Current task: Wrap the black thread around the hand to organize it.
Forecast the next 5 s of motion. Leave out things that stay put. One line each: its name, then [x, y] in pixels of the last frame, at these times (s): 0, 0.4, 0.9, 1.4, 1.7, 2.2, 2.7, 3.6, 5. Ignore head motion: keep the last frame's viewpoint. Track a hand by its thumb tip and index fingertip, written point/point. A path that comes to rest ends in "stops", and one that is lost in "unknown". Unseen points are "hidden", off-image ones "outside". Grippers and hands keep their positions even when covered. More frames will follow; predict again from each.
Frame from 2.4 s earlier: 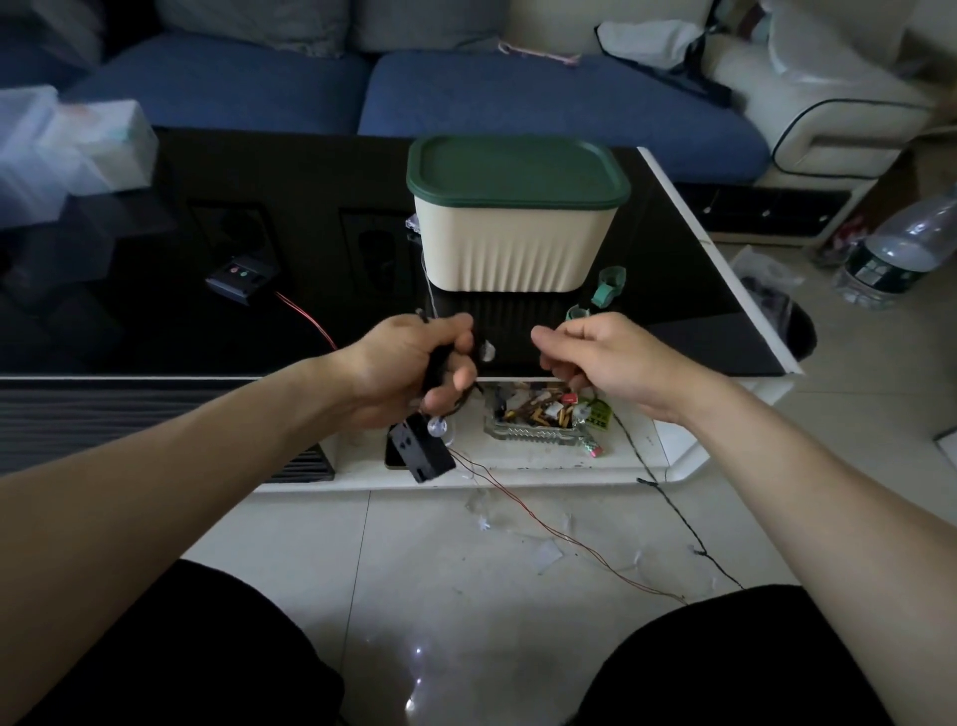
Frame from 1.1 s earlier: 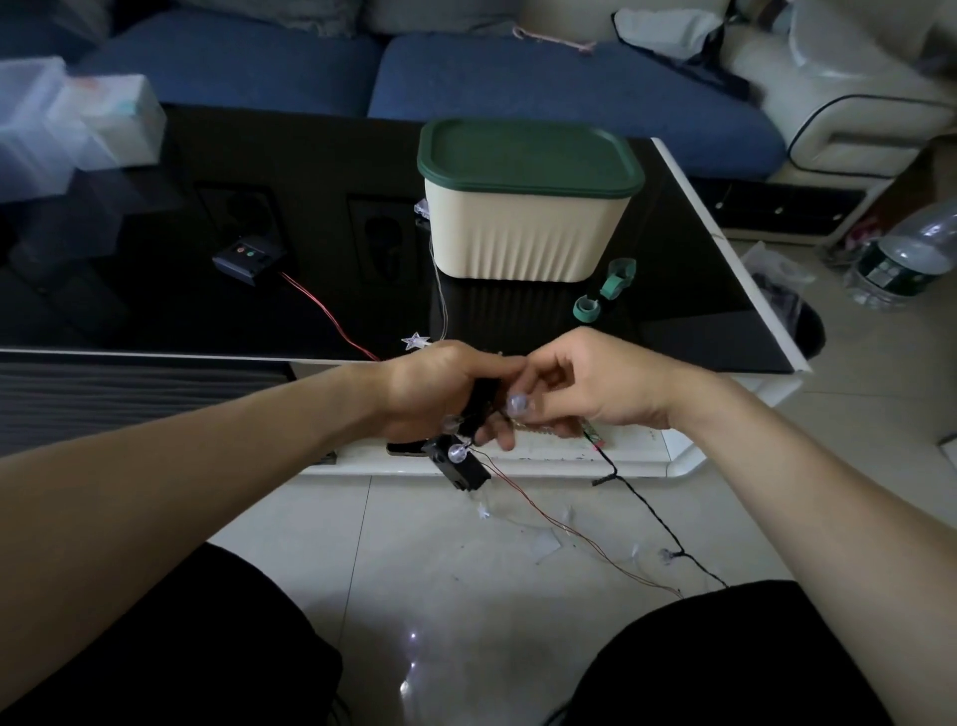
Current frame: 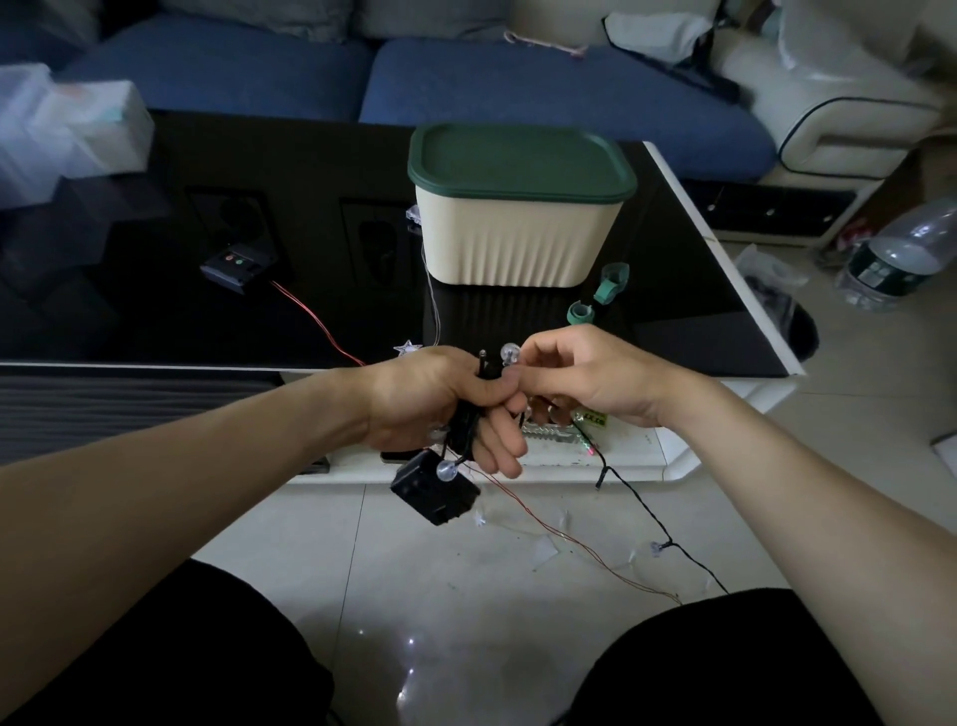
black string lights with clear bulbs and battery box: [462, 427] [466, 401] [406, 348] [447, 373] [469, 408] [463, 425] [451, 455] [394, 355] [456, 441]
left hand: [521, 386]/[518, 424] [489, 335]/[489, 359] [407, 276]/[411, 292] [459, 286]/[459, 318] [504, 343]/[533, 388] [527, 372]/[529, 429] [517, 399]/[462, 453] [411, 289]/[393, 313] [517, 377]/[504, 436]
right hand: [501, 377]/[512, 388] [520, 352]/[542, 405] [538, 377]/[554, 409] [474, 422]/[502, 431] [493, 403]/[495, 394] [483, 398]/[515, 373] [500, 434]/[508, 399] [536, 353]/[547, 388] [479, 409]/[502, 395]

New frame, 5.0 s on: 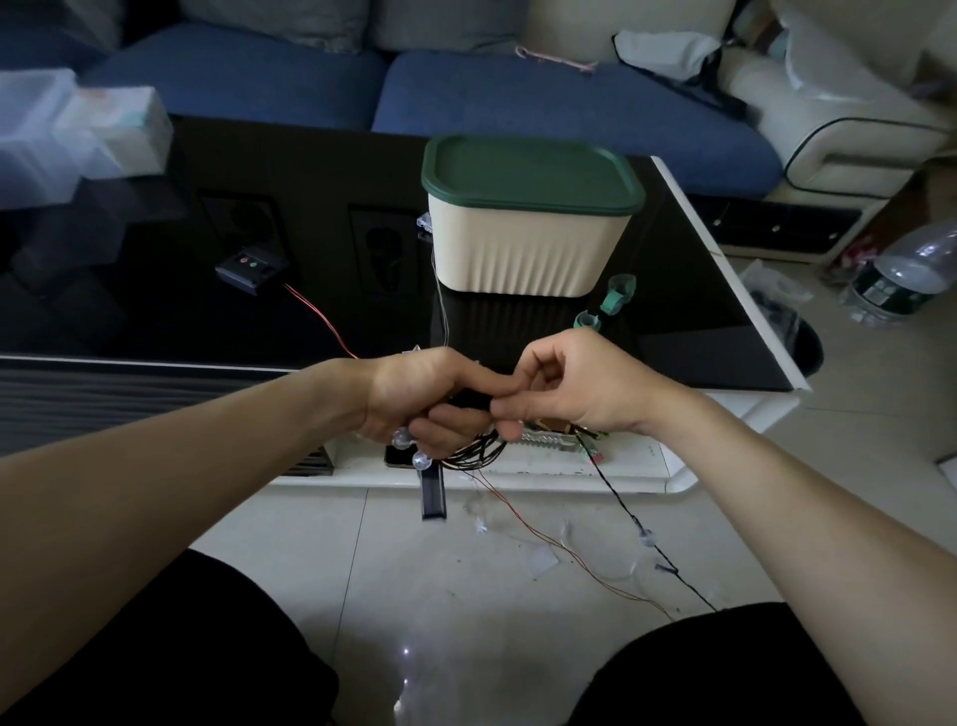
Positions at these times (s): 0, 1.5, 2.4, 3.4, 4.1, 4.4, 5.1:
black string lights with clear bulbs and battery box: [464, 445] [473, 410] [447, 401] [373, 320] [353, 314] [390, 321] [553, 471]
left hand: [525, 383]/[511, 441] [506, 357]/[486, 377] [472, 325]/[455, 349] [392, 264]/[379, 271] [359, 252]/[336, 276] [380, 235]/[383, 277] [602, 404]/[589, 465]
right hand: [488, 413]/[510, 400] [506, 387]/[508, 372] [496, 374]/[509, 420] [540, 421]/[542, 410] [602, 393]/[610, 410] [601, 410]/[601, 418] [634, 362]/[625, 386]

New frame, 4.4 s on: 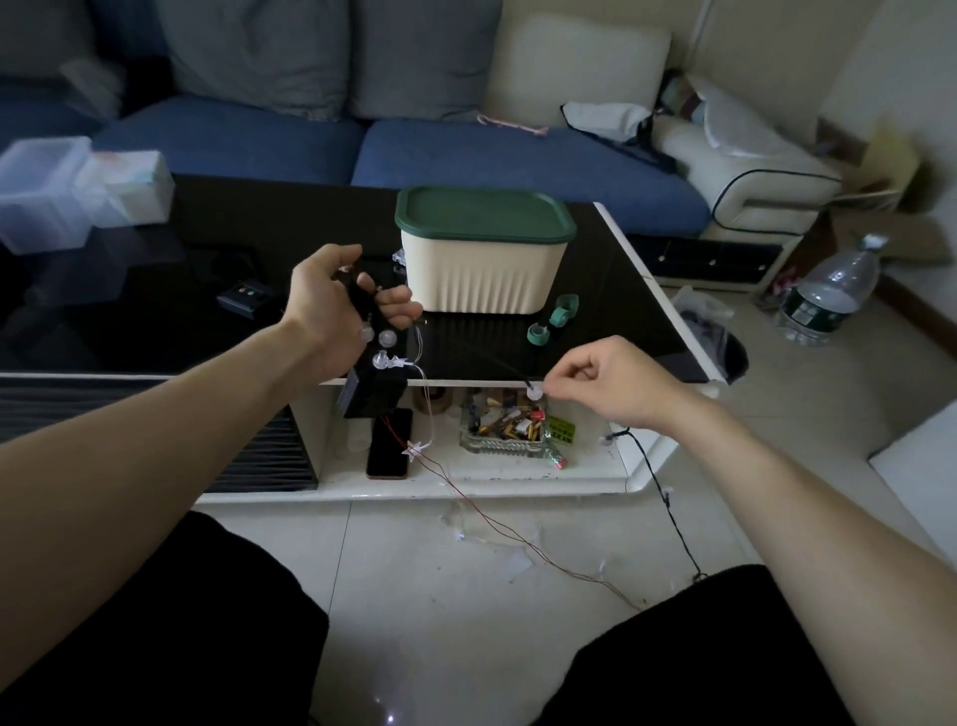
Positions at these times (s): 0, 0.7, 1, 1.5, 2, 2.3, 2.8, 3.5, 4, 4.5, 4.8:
black string lights with clear bulbs and battery box: [371, 319] [495, 413] [498, 393] [479, 375] [481, 380] [495, 386] [496, 368] [522, 430] [522, 437] [535, 474] [547, 472]
left hand: [362, 255]/[365, 285] [527, 362]/[520, 405] [544, 346]/[526, 370] [515, 325]/[499, 340] [505, 332]/[493, 343] [514, 330]/[506, 349] [504, 308]/[514, 326] [565, 392]/[545, 435] [573, 404]/[569, 418] [582, 440]/[576, 450] [596, 441]/[590, 453]
right hand: [540, 385]/[540, 392] [547, 330]/[544, 350] [560, 315]/[556, 340] [559, 304]/[551, 319] [544, 351]/[550, 376] [537, 336]/[543, 360] [555, 413]/[547, 430] [545, 432]/[554, 421] [644, 494]/[661, 502] [689, 469]/[694, 495] [718, 485]/[720, 506]

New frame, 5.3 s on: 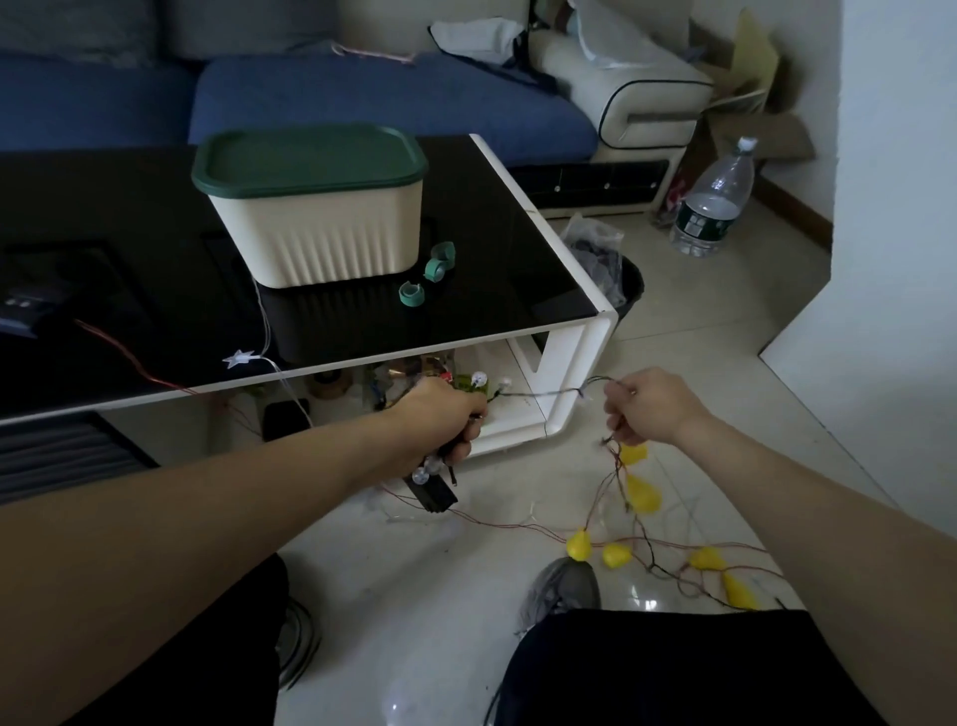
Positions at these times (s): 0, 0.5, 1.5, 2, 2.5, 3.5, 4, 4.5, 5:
black string lights with clear bulbs and battery box: [444, 454] [474, 486] [482, 481] [463, 496] [460, 496] [474, 506] [466, 501] [476, 497] [481, 473]
red-wire string lights with yellow bulbs: [631, 527] [631, 527] [540, 518] [581, 513] [588, 510] [544, 546] [557, 520] [546, 548] [528, 585]
left hand: [479, 406]/[475, 419] [527, 429]/[515, 453] [515, 443]/[489, 452] [490, 461]/[462, 473] [488, 460]/[481, 482] [498, 459]/[506, 489] [480, 454]/[488, 477] [487, 448]/[501, 475] [510, 424]/[514, 442]
right hand: [609, 390]/[612, 422] [545, 447]/[551, 464] [525, 534]/[536, 516] [560, 490]/[560, 487] [552, 462]/[553, 471] [538, 532]/[533, 518] [548, 487]/[547, 483] [549, 526]/[541, 523] [584, 541]/[595, 549]

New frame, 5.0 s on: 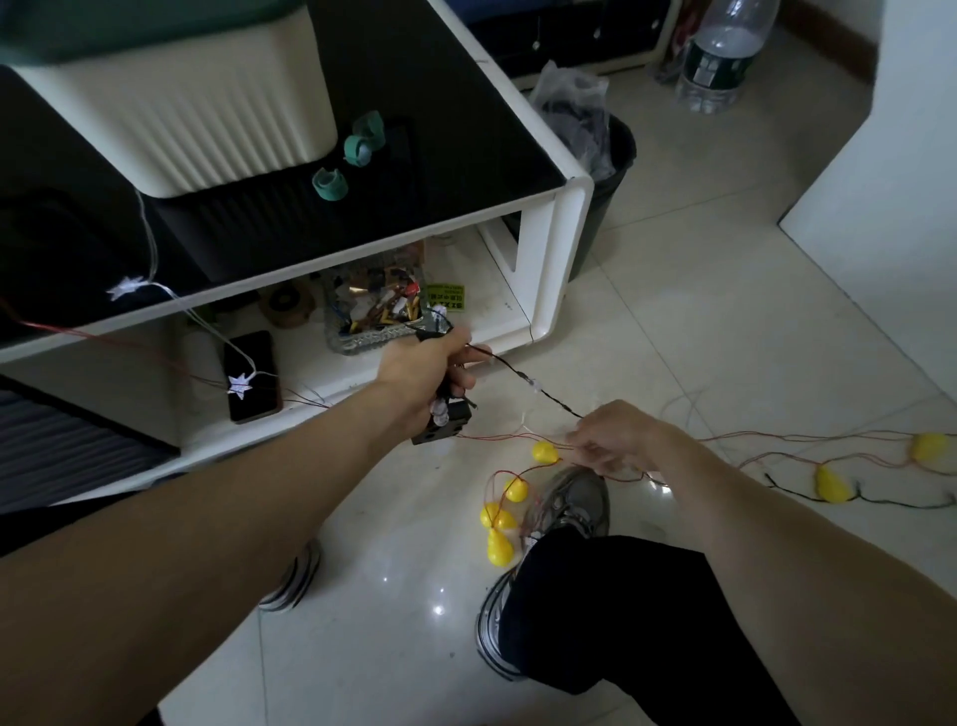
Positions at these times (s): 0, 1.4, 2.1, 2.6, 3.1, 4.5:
black string lights with clear bulbs and battery box: [449, 389] [435, 373] [378, 318] [305, 258] [303, 284] [264, 244]
left hand: [467, 331]/[475, 351] [459, 310]/[470, 339] [441, 248]/[420, 296] [282, 171]/[280, 216] [288, 203]/[279, 238] [224, 126]/[280, 211]
right hand: [571, 448]/[584, 454] [876, 363]/[876, 423] [423, 310]/[418, 347] [478, 40]/[456, 94] [540, 148]/[517, 157] [328, 193]/[357, 232]

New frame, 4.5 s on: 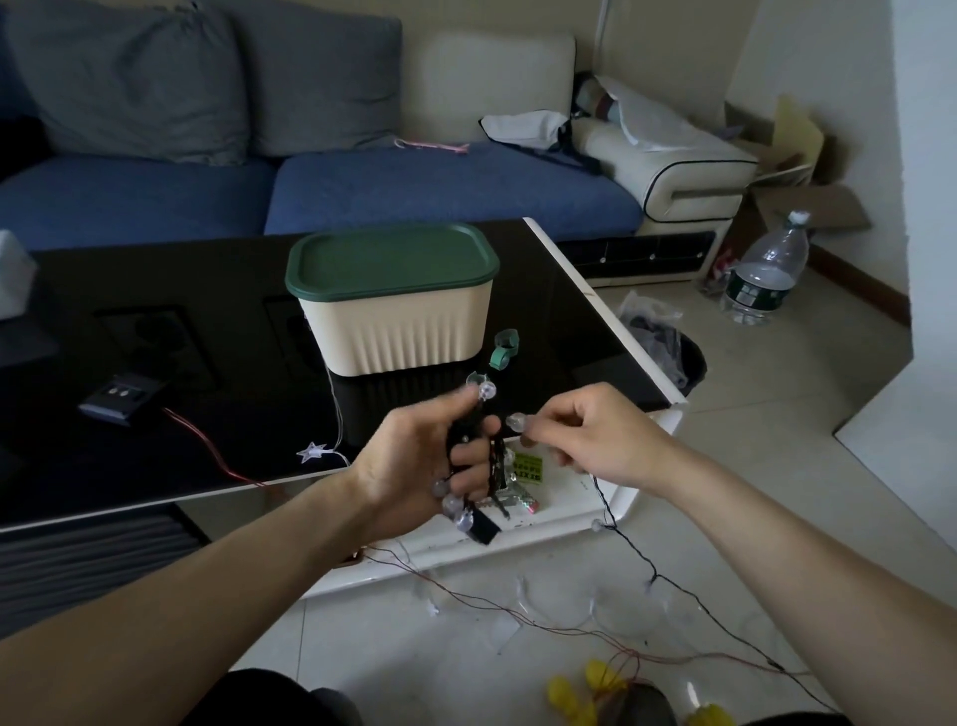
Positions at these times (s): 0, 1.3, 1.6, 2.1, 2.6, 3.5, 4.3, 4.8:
black string lights with clear bulbs and battery box: [471, 457] [477, 449] [485, 463] [448, 447] [484, 468] [472, 481] [461, 456] [488, 507]
left hand: [482, 384]/[495, 438] [501, 396]/[527, 422] [509, 412]/[538, 443] [473, 394]/[492, 415] [516, 422]/[545, 443] [497, 421]/[491, 461] [472, 379]/[510, 411] [552, 462]/[537, 524]
right hand: [520, 420]/[531, 448] [494, 426]/[508, 488] [512, 487]/[494, 492] [507, 487]/[516, 512] [489, 507]/[488, 524] [524, 470]/[544, 495] [478, 496]/[497, 529] [512, 507]/[540, 478]

